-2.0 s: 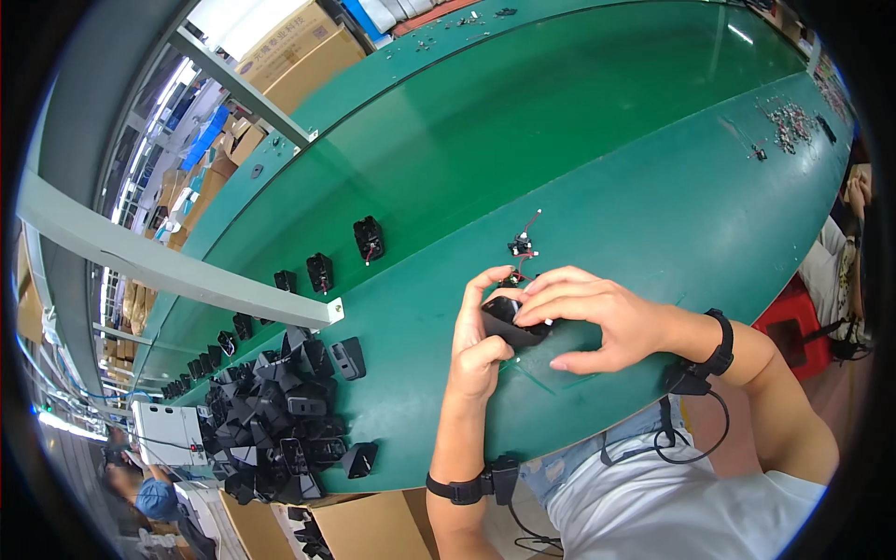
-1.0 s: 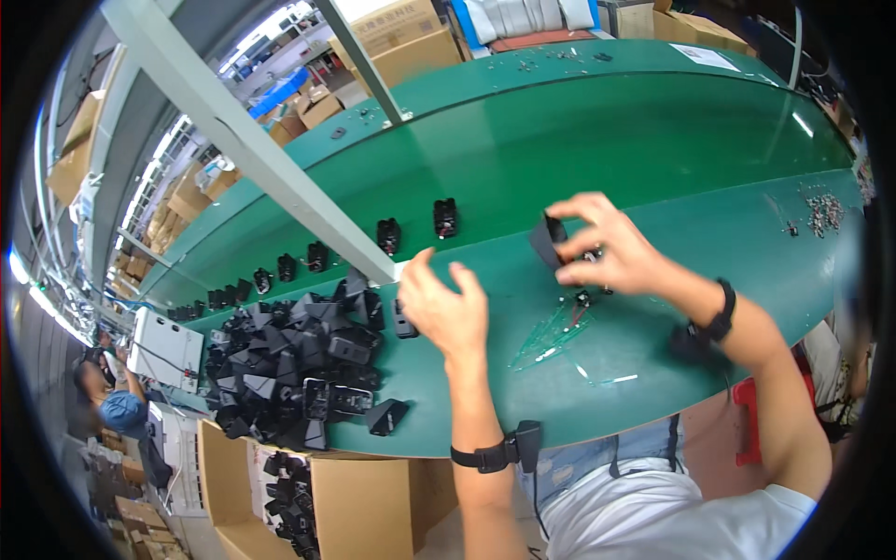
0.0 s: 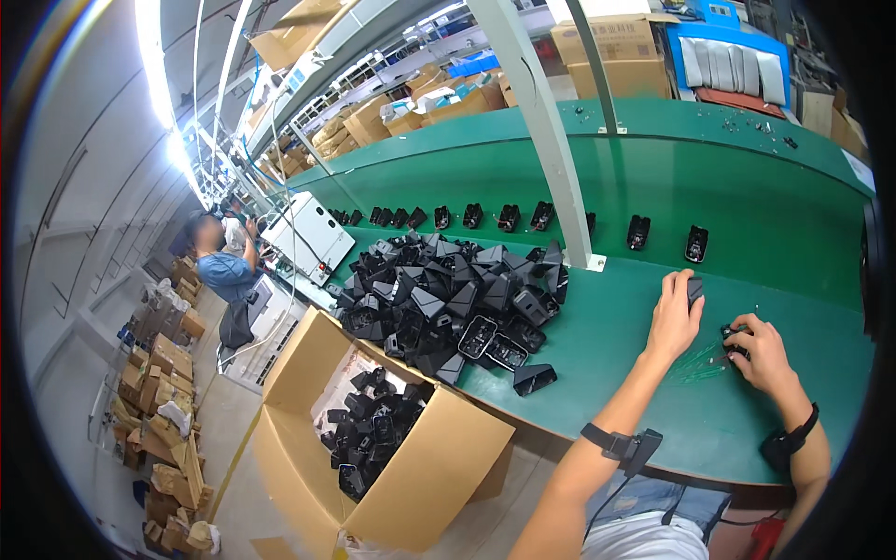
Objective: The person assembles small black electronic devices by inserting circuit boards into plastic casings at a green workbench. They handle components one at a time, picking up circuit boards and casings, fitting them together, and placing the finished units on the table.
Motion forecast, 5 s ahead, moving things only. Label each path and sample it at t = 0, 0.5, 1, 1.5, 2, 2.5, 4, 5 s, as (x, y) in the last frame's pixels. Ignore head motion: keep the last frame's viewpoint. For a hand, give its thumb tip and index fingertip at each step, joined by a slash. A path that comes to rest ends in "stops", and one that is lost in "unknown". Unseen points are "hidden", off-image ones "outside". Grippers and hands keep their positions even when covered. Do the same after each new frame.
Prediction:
black plastic casing: (693, 290) (737, 319) (742, 348) (738, 358) (735, 365) (745, 337) stops
small wired circuit board: (732, 340) (757, 338) (760, 344) (751, 339) (753, 349) (751, 343) (747, 341) hidden
left hand: (697, 298)/(687, 270) (730, 300)/(739, 301) (742, 319)/(750, 330) (737, 340)/(740, 342) (737, 339)/(744, 346) (734, 320)/(744, 312) (740, 320)/(742, 312) (736, 312)/(737, 310)
right hand: (735, 358)/(733, 345) (754, 341)/(757, 325) (768, 341)/(767, 321) (756, 339)/(755, 330) (755, 353)/(756, 344) (757, 350)/(759, 341) (737, 368)/(742, 344) (762, 342)/(744, 331)

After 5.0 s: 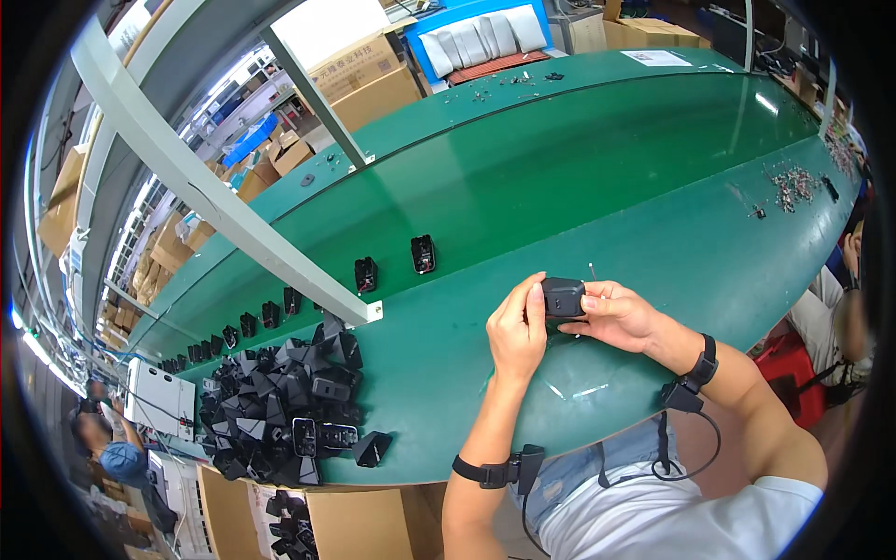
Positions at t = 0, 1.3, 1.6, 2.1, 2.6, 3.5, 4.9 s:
black plastic casing: (561, 298) (450, 243) stops
black plastic casing: (371, 448) (411, 419) (518, 347) (562, 335) (555, 320) (559, 312) (514, 216)
black plastic casing: (336, 435) (336, 435) (336, 435) (336, 435) (336, 435) (336, 435) (367, 441)
small wired circuit board: hidden (537, 303) (538, 303) (556, 309) (567, 328) (562, 329) hidden
left hand: (536, 286)/(539, 280) (423, 420)/(396, 397) (489, 344)/(486, 332) (563, 355)/(538, 314) (540, 338)/(535, 300) (538, 328)/(539, 302) (391, 453)/(359, 440)
right hand: (584, 297)/(558, 295) (546, 289)/(521, 280) (547, 308)/(532, 309) (555, 307)/(552, 301) (572, 330)/(575, 321) (572, 345)/(566, 329) (524, 240)/(519, 228)

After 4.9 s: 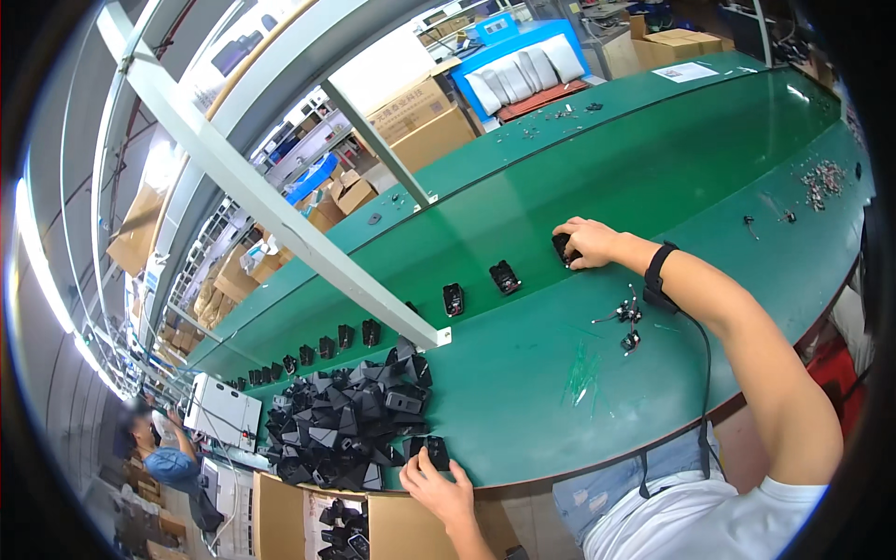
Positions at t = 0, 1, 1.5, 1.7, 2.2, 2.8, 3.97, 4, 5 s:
black plastic casing: (566, 248) (537, 254) stops
black plastic casing: (431, 452) (624, 329) (631, 342) (631, 342) (631, 342) (620, 338) (618, 355) (616, 355) (620, 342)
small wired circuit board: hidden hidden hidden hidden hidden hidden (627, 313) (631, 307) (595, 293)
left hand: (452, 464)/(423, 452) (629, 308)/(624, 307) (634, 312)/(633, 305) (640, 313)/(634, 303) (641, 322)/(625, 309) (622, 324)/(617, 322) (612, 326)/(621, 326) (611, 327)/(620, 325) (612, 319)/(617, 321)
right hand: (576, 269)/(571, 258) (638, 313)/(633, 304) (634, 315)/(639, 301) (636, 311)/(645, 300) (640, 304)/(641, 302) (626, 309)/(626, 310) (634, 298)/(635, 296) (635, 294)/(636, 292) (635, 306)/(631, 304)

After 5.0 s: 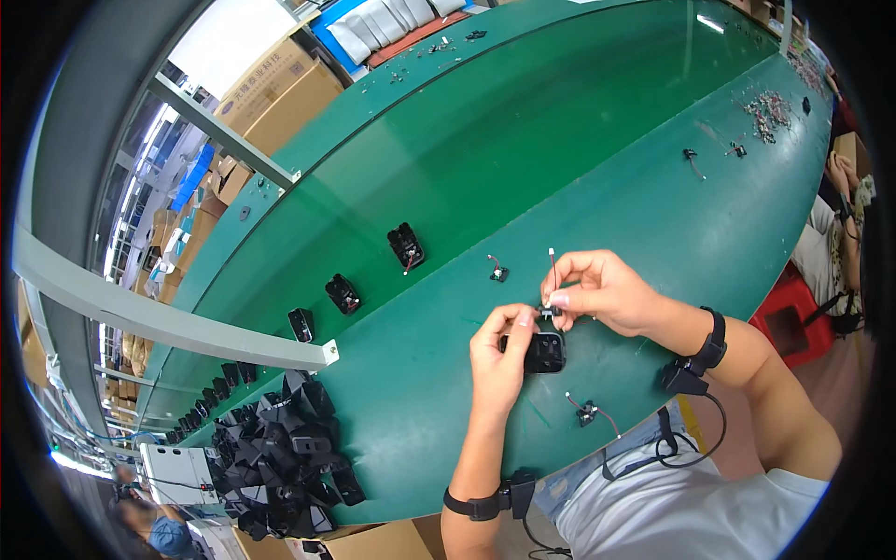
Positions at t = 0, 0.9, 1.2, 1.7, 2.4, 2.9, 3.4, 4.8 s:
black plastic casing: (540, 353) (554, 367) (555, 368) (583, 513) (501, 340) (518, 322) (537, 321) (521, 330)
small wired circuit board: (547, 311) (545, 325) (547, 320) (543, 313) (538, 306) (534, 312) (552, 301) (534, 339)
left hand: (525, 314)/(533, 311) (546, 331)/(540, 332) (544, 330)/(536, 335) (591, 514)/(620, 511) (470, 301)/(498, 307) (548, 339)/(518, 278) (563, 326)/(534, 292) (518, 349)/(511, 288)
right hand: (554, 300)/(549, 295) (549, 308)/(549, 306) (550, 305)/(554, 303) (546, 263)/(546, 261) (543, 299)/(541, 296) (553, 310)/(549, 300) (571, 280)/(575, 275) (553, 342)/(556, 331)

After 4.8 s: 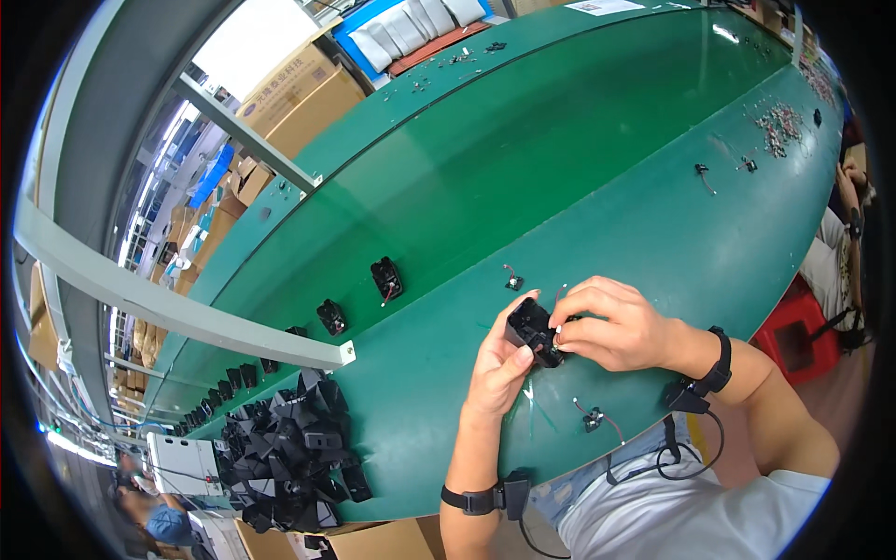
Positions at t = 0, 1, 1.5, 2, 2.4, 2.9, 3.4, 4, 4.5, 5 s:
black plastic casing: (535, 332) (532, 341) (530, 337) (520, 323) (539, 321) (553, 323) (508, 276) (422, 248) (394, 270) (394, 270)
black plastic casing: hidden hidden hidden hidden (324, 438) (324, 438) (324, 438) (327, 418) (393, 398) (522, 341)
small wired circuit board: (514, 281) (514, 281) (514, 281) (514, 281) (514, 281) (514, 281) (514, 281) (514, 281) (516, 262) (548, 310)
left hand: (531, 351)/(527, 293) (556, 340)/(530, 326) (561, 342)/(526, 321) (526, 326)/(506, 290) (518, 318)/(526, 314) (513, 318)/(516, 334) (448, 341)/(432, 337) (361, 430)/(324, 416) (408, 402)/(370, 377) (523, 350)/(519, 295)
right hand: (565, 345)/(568, 334) (556, 326)/(569, 317) (559, 311)/(559, 293) (565, 345)/(551, 326) (567, 333)/(556, 330) (567, 316)/(551, 339) (511, 304)/(507, 298) (431, 274)/(420, 253) (511, 283)/(509, 261) (561, 302)/(551, 300)

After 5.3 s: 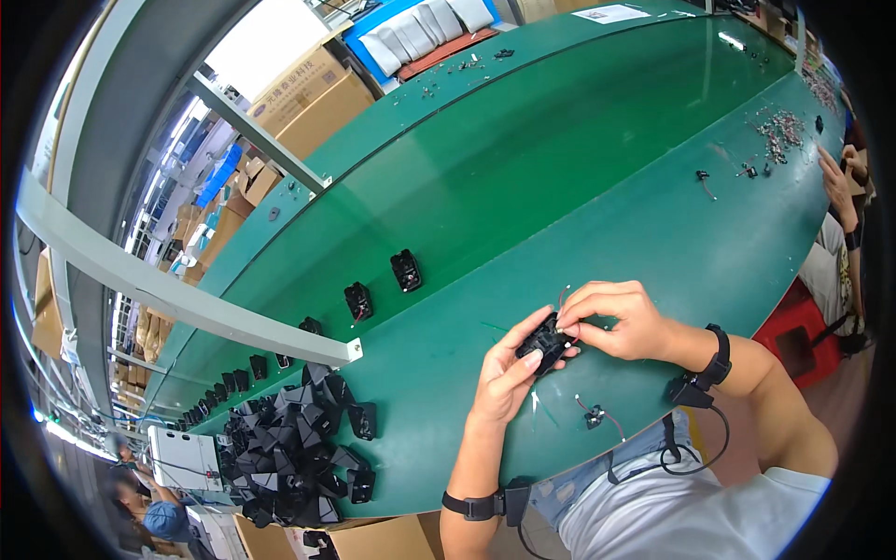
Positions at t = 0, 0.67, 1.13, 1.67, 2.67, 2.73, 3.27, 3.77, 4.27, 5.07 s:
black plastic casing: (543, 343) (551, 361) (551, 361) (547, 356) (545, 361) (546, 361) (509, 360) (434, 254) (429, 265) (429, 265)
black plastic casing: (363, 420) (363, 420) (363, 420) (363, 420) (363, 420) (363, 420) (363, 420) (358, 411) (419, 407) (542, 325)
small wired circuit board: (557, 335) (561, 368) (565, 367) hidden hidden hidden hidden hidden hidden hidden
left hand: (539, 357)/(544, 309) (533, 361)/(558, 336) (540, 349)/(563, 333) (544, 337)/(567, 327) (543, 328)/(566, 325) (543, 327)/(567, 324) (500, 322)/(517, 316) (401, 412)/(360, 394) (442, 413)/(402, 380) (563, 345)/(524, 299)
right hand: (574, 326)/(565, 321) (579, 361)/(571, 356) (584, 360)/(567, 357) (583, 352)/(571, 347) (580, 369)/(574, 332) (581, 370)/(575, 335) (547, 373)/(534, 342) (444, 272)/(439, 250) (582, 319)/(572, 289) (561, 317)/(541, 303)

